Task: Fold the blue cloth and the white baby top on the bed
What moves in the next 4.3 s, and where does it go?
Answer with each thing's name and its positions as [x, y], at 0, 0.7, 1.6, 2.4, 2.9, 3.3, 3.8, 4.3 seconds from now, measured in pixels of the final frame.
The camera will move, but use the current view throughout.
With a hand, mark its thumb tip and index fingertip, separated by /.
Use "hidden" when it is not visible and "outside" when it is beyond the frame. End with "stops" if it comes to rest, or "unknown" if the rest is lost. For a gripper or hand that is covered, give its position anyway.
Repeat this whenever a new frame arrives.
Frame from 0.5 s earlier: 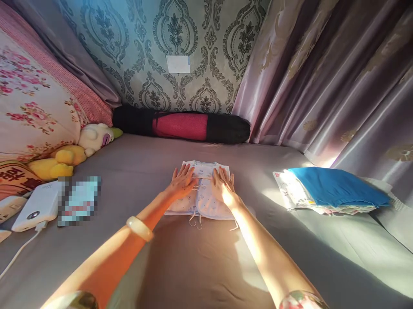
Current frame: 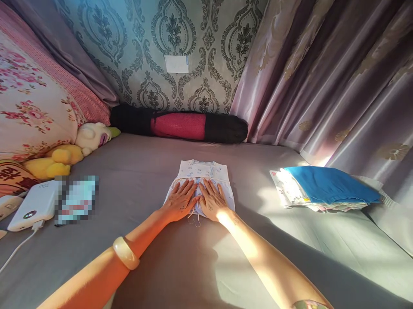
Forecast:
white baby top with blue print: [201, 187] [201, 187] [201, 189] [203, 179] [203, 173] stops
left hand: [197, 198]/[198, 185] [195, 207]/[198, 193] [174, 199]/[170, 190] [179, 185]/[180, 181] [188, 187]/[189, 171] [191, 177]/[192, 165] [193, 174]/[191, 164] [187, 172]/[186, 167]
right hand: [201, 196]/[198, 183] [202, 210]/[198, 195] [235, 202]/[232, 198] [231, 194]/[224, 190] [222, 193]/[221, 176] [218, 181]/[218, 170] [216, 178]/[219, 169] [218, 175]/[222, 170]

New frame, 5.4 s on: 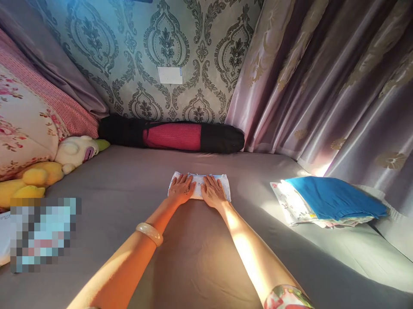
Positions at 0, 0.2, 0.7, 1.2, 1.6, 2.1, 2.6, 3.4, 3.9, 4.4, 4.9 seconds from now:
left hand: [194, 183]/[193, 177] [187, 183]/[186, 176] [183, 183]/[181, 175] [182, 182]/[180, 175] [182, 181]/[179, 174] [182, 183]/[178, 176] [192, 186]/[190, 178] [197, 187]/[198, 180] [169, 180]/[172, 177] [165, 185]/[170, 177] [166, 185]/[170, 177]
right hand: [203, 185]/[203, 178] [207, 184]/[210, 176] [220, 182]/[225, 176] [220, 182]/[225, 176] [214, 182]/[219, 175] [214, 183]/[220, 177] [204, 185]/[208, 178] [200, 187]/[200, 179] [195, 181]/[196, 176] [191, 185]/[194, 177] [182, 183]/[185, 175]

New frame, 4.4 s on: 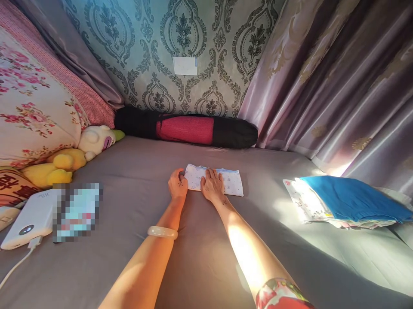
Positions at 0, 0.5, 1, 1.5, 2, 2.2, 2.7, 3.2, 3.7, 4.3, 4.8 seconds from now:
left hand: [180, 176]/[184, 169] [180, 176]/[184, 169] [180, 175]/[183, 168] [180, 172]/[183, 168] [188, 176]/[194, 169] [193, 179]/[199, 173] [196, 180]/[201, 176] [203, 180]/[206, 175] [206, 181]/[206, 174] stops
right hand: [204, 178]/[207, 170] [195, 176]/[198, 168] [193, 176]/[196, 168] [187, 179]/[187, 168] [196, 176]/[197, 168] [199, 177]/[198, 170] [203, 177]/[202, 169] [208, 177]/[208, 171] [215, 177]/[216, 170] [217, 177]/[218, 171] [220, 179]/[221, 171]

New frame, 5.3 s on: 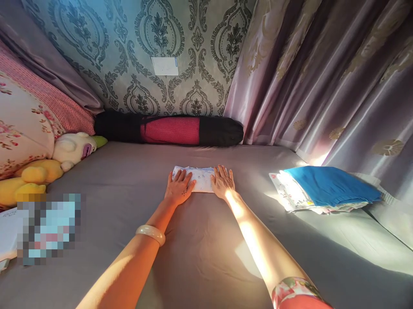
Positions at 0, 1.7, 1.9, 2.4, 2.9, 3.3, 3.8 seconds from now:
white baby top with blue print: [201, 179] [201, 179] [201, 179] [204, 168] [207, 193] [205, 202] [206, 202]
left hand: [194, 181]/[192, 174] [184, 172]/[184, 169] [184, 169]/[185, 168] [183, 158]/[184, 156] [175, 187]/[183, 187] [168, 209]/[184, 210] [192, 199]/[187, 204]
right hand: [213, 176]/[215, 168] [219, 172]/[217, 169] [221, 171]/[218, 168] [231, 162]/[227, 160] [238, 191]/[229, 189] [237, 209]/[223, 205] [230, 201]/[223, 200]

